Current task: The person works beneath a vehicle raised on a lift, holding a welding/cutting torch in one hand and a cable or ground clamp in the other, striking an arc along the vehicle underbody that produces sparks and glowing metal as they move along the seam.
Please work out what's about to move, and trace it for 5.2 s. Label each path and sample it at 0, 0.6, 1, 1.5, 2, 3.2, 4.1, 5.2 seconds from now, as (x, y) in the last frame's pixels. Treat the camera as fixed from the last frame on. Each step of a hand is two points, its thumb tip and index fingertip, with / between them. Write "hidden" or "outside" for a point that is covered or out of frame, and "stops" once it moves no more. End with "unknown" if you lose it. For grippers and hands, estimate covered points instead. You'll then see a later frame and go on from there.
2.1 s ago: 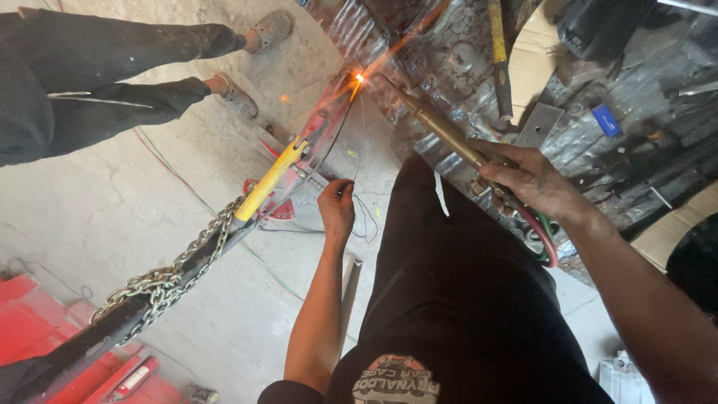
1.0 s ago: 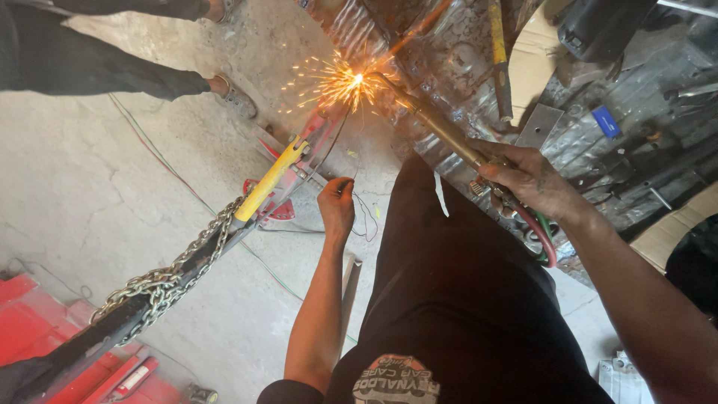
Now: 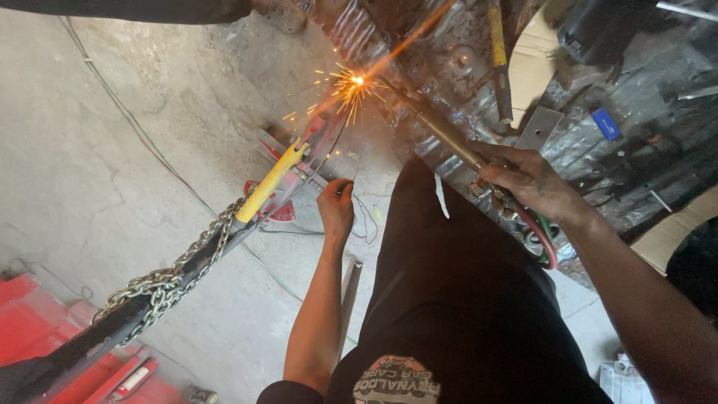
thin filler wire: (353, 181) (354, 181) (354, 182) (351, 184) (340, 188) (341, 183) stops
left hand: (350, 183)/(351, 179) (351, 184)/(352, 180) (351, 184)/(352, 181) (347, 188)/(348, 184) (337, 192)/(337, 188) (337, 187)/(337, 184) stops

